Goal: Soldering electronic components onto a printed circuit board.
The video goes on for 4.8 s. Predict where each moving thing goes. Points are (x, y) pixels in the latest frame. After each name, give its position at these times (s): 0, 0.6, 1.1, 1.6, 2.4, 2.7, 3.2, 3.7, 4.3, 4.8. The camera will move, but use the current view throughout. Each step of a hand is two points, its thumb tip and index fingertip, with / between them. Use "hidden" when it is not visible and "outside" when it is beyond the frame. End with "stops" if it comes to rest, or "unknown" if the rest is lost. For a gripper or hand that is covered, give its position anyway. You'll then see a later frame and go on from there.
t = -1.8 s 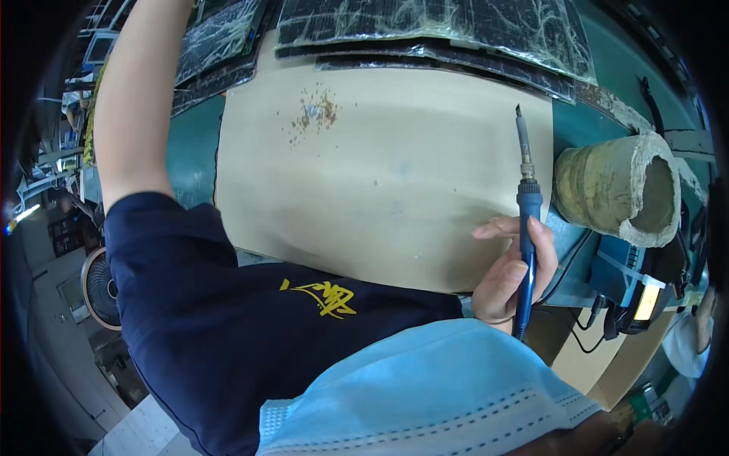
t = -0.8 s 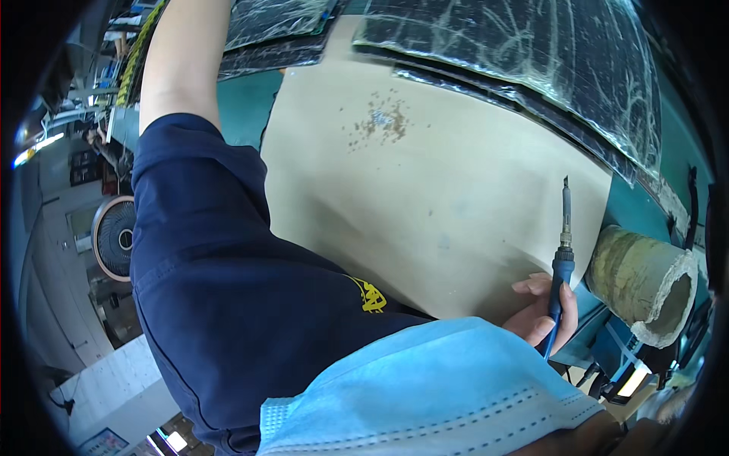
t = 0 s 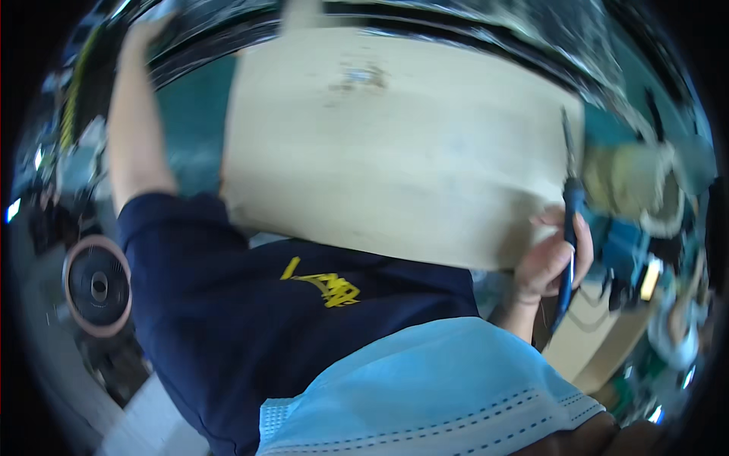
blue soldering iron: (573, 201) (635, 271) (495, 148) (459, 138) (408, 114) (400, 115) (383, 116) (391, 117) (390, 118) (382, 118)
green circuit board: (163, 14) (267, 64) (457, 188) (423, 182) stops
thin solder wire: hidden hidden (233, 225) (207, 195) (177, 155) stops
left hand: (166, 19)/(148, 21) (206, 70)/(241, 68) (436, 178)/(440, 205) (395, 116)/(382, 87) (304, 56)/(315, 60) (306, 42)/(306, 54) (302, 57)/(301, 70) (304, 48)/(303, 62) (308, 77)/(301, 89) (309, 78)/(302, 89)
right hand: (563, 248)/(582, 210) (600, 305)/(628, 280) (442, 207)/(472, 160) (432, 196)/(433, 157) (419, 136)/(431, 109) (413, 140)/(423, 112) (396, 147)/(399, 119) (403, 143)/(410, 117) (401, 143)/(408, 118) (391, 148)/(399, 118)

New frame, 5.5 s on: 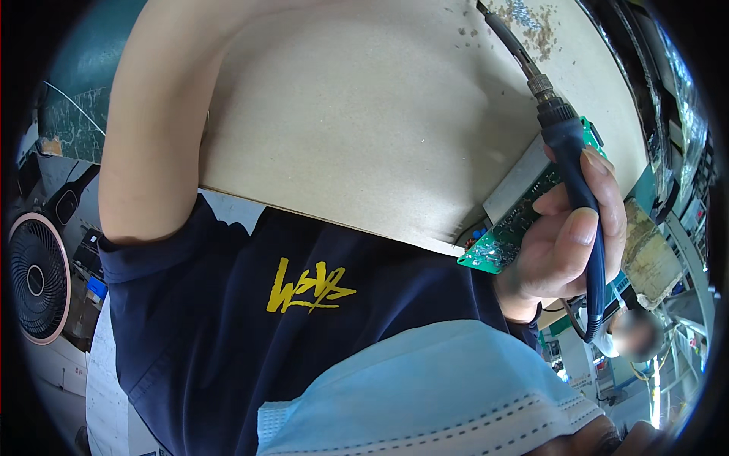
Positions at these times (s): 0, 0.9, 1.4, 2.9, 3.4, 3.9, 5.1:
blue soldering iron: (563, 135) (585, 280) (574, 273) stops
green circuit board: (526, 203) (537, 164) (557, 194) (554, 200) stops
thin solder wire: (75, 106) (175, 201) (323, 281) (339, 240) (376, 251) (370, 245) (348, 233)
left hand: outside (482, 245)/(525, 227) (581, 158)/(591, 160) (562, 170)/(571, 177) (566, 177)/(578, 184) (561, 174)/(572, 180) (557, 165)/(568, 171)
right hand: (583, 221)/(578, 146) (572, 327)/(592, 297) (564, 318)/(575, 284) (562, 319)/(577, 288) unknown

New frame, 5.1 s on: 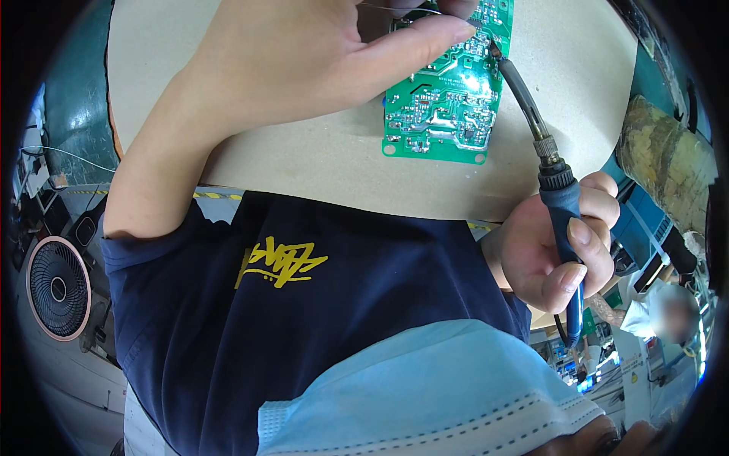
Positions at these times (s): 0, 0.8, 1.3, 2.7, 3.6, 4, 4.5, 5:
blue soldering iron: (560, 199) (559, 198) (560, 198) (571, 222) (548, 210) (563, 219) (557, 206) (567, 214)
right hand: (568, 285)/(576, 227) (567, 284)/(574, 223) (566, 286)/(577, 224) (571, 324)/(585, 263) (542, 328)/(548, 252) (557, 318)/(567, 259) (557, 310)/(569, 245) (572, 316)/(586, 247)

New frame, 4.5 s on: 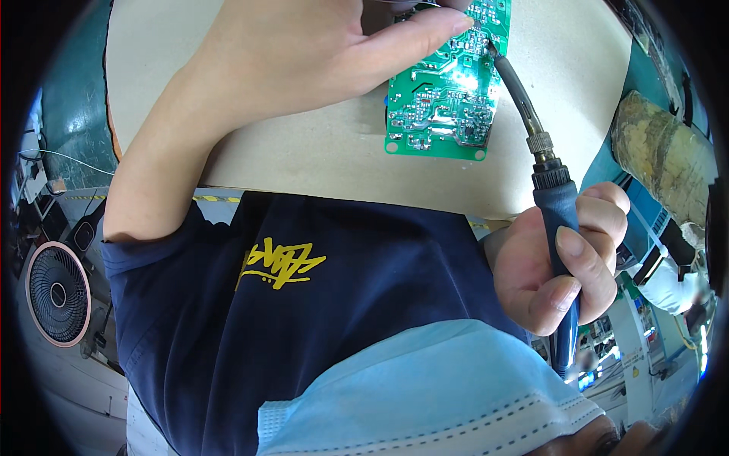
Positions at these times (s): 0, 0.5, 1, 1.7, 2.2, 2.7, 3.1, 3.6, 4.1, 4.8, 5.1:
blue soldering iron: (556, 199) (565, 208) (663, 292) (662, 194) (646, 175) (641, 166) (638, 154) (631, 138) (634, 136) (640, 133) (579, 42)
green circuit board: (450, 70) (447, 70) (418, 44) (449, 2) hidden hidden hidden hidden hidden hidden hidden
thin solder wire: (77, 161) (77, 159) (71, 165) (108, 319) stops
left hand: (433, 20)/(434, 12) (438, 27)/(441, 16) outside (463, 51)/outside unknown
right hand: (558, 301)/(568, 237) (573, 308)/(585, 238) (629, 302)/(660, 298) (611, 238)/(645, 192) (604, 227)/(631, 186) (605, 219)/(628, 177) (610, 214)/(623, 165) (611, 202)/(626, 153) unknown

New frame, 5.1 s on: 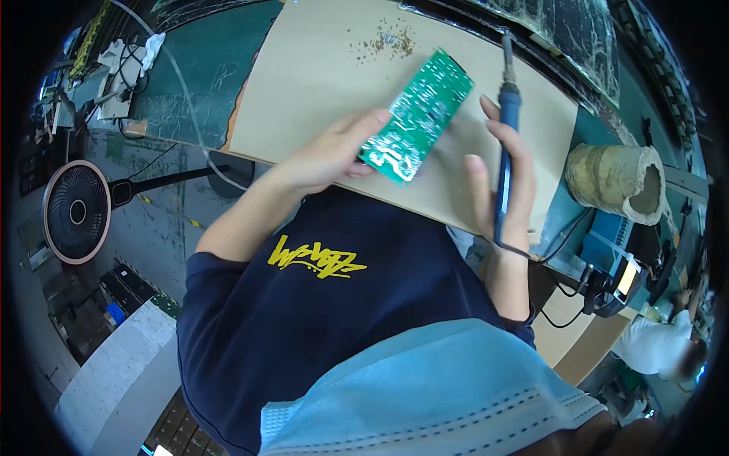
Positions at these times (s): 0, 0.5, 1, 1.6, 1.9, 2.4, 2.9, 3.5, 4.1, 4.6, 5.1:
blue soldering iron: (509, 106) (474, 105) (482, 107) (433, 76) (433, 79) (430, 77) (430, 79) (434, 80) (490, 132) (531, 207) (506, 217)
green circuit board: (418, 115) (447, 134) (443, 132) (442, 130) (442, 130) (442, 130) (442, 130) (442, 130) (442, 130) (443, 143) (443, 153)
thin solder wire: (226, 179) (226, 179) (211, 109) (206, 47) (214, 50) (220, 51) (220, 51) (218, 51) (217, 58) (277, 90) (296, 125)
left hand: (380, 106)/(398, 124) (419, 146)/(408, 149) (368, 10)/(373, 12) (360, 37)/(356, 36) (362, 41)/(358, 39) (365, 40)/(361, 38) (366, 38)/(362, 35) (364, 37)/(359, 34) (367, 30)/(361, 32) (432, 111)/(429, 107) (434, 121)/(434, 116)
right hand: (470, 156)/(489, 125) (450, 160)/(459, 123) (468, 152)/(469, 119) (454, 88)/(446, 77) (451, 97)/(440, 85) (448, 96)/(436, 83) (447, 98)/(435, 86) (457, 99)/(440, 84) (517, 170)/(506, 134) (549, 258)/(538, 221) (521, 271)/(512, 234)

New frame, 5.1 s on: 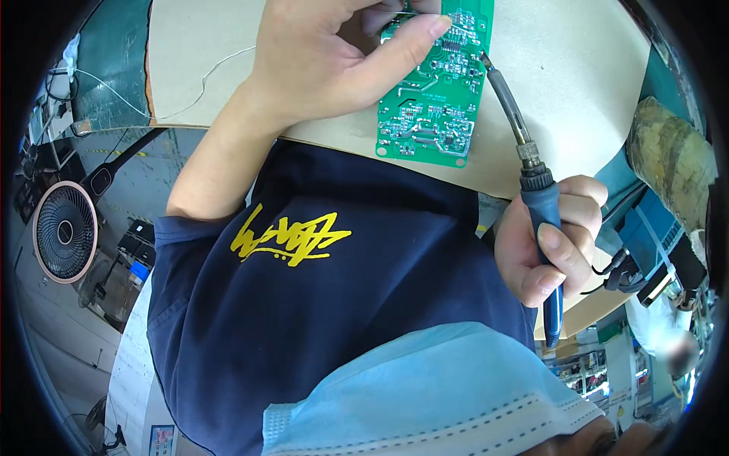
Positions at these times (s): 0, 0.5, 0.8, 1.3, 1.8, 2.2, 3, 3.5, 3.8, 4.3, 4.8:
blue soldering iron: (540, 199) (533, 205) (533, 203) (534, 201) (534, 202) (534, 201) (545, 205) (544, 215) (526, 211) (514, 210) (515, 213)
left hand: (418, 23)/(416, 15) (427, 44)/(431, 33) (433, 49)/(434, 36) (433, 48)/(439, 37) (433, 50)/(436, 40) (434, 49)/(438, 39) (428, 49)/(433, 38) stops
right hand: (543, 293)/(543, 231) (536, 297)/(534, 236) (537, 298)/(535, 236) (537, 295)/(535, 232) (537, 296)/(534, 234) (537, 298)/(535, 235) (547, 298)/(548, 241) (542, 314)/(543, 251) (516, 311)/(522, 245) (494, 294)/(502, 247) (491, 295)/(495, 254)

